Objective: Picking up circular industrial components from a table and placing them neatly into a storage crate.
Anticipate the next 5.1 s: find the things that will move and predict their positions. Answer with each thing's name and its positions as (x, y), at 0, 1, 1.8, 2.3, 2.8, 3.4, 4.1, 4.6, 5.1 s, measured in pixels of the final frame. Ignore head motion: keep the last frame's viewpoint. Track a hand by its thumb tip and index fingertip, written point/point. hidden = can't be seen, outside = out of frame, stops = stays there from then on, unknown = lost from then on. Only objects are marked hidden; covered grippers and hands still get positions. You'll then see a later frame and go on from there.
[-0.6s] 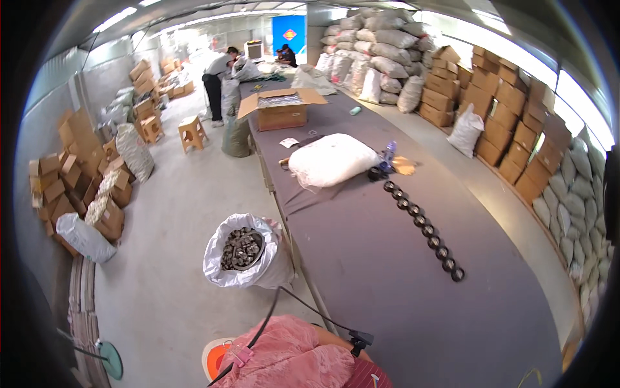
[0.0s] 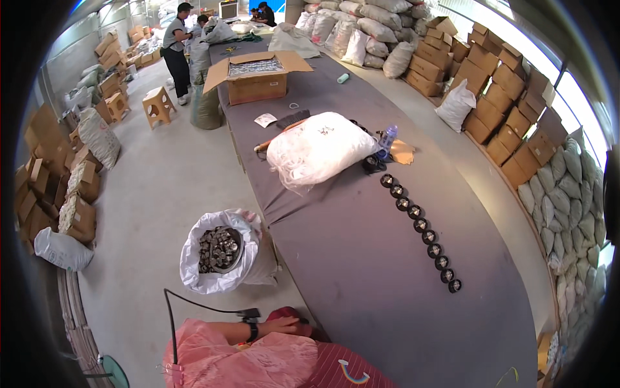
black round component with metal center: (387, 180) (387, 180) (387, 180) (379, 182) (398, 190) (407, 189) (408, 196) (414, 207) (424, 214)
black round component with metal center: (397, 191) (397, 191) (397, 191) (397, 191) (399, 193) (408, 193) (408, 198) (413, 208) (423, 216)
black round component with metal center: (403, 204) (403, 204) (403, 204) (403, 204) (403, 204) (403, 204) (406, 201) (412, 211) (422, 218)
black round component with metal center: (435, 250) (435, 250) (435, 250) (435, 250) (435, 250) (435, 250) (432, 251) (436, 245) (430, 237)
black round component with metal center: (442, 263) (442, 263) (442, 263) (442, 263) (442, 263) (440, 264) (435, 253) (440, 247) (432, 237)
black round component with metal center: (448, 275) (448, 275) (448, 275) (448, 275) (448, 278) (443, 264) (437, 252) (444, 247) (434, 236)
black round component with metal center: (454, 285) (454, 285) (454, 288) (453, 272) (452, 277) (446, 263) (440, 250) (448, 246) (437, 234)
left hand: (295, 332)/(300, 326) (240, 331)/(237, 326) (371, 202)/(376, 186) (370, 183)/(383, 176) (388, 196)/(402, 187) (397, 199)/(408, 182) (400, 210)/(406, 182) (405, 220)/(411, 193) (415, 228)/(422, 204)
right hand: outside (381, 359)/(382, 357) (445, 297)/(458, 284) (444, 284)/(455, 273) (441, 287)/(456, 275) (433, 273)/(452, 263) (426, 260)/(445, 251) (430, 253)/(454, 250) (421, 244)/(443, 236)

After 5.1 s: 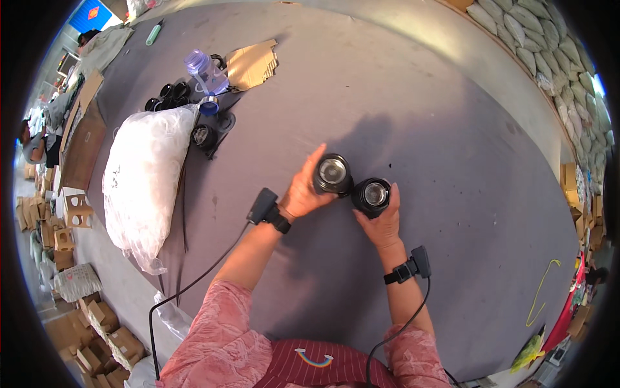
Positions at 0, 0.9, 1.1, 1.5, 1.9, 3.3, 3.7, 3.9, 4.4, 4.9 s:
black round component with metal center: (375, 194) (365, 168) (376, 177) (386, 286) (397, 353) outside outside (451, 387) hidden hidden
left hand: (334, 195)/(321, 145) (345, 196)/(336, 164) (355, 207)/(348, 176) (358, 306)/(353, 284) (363, 357)/(363, 346) (401, 384)/(413, 375) (404, 383)/(412, 375) (405, 382)/(411, 374) (406, 386)/(409, 379) (369, 386)/(369, 379)
right hand: (359, 209)/(392, 185) (335, 197)/(363, 159) (347, 205)/(377, 170) (355, 315)/(383, 282) (358, 376)/(372, 353) outside (447, 386)/outside (444, 384)/(449, 387) outside outside

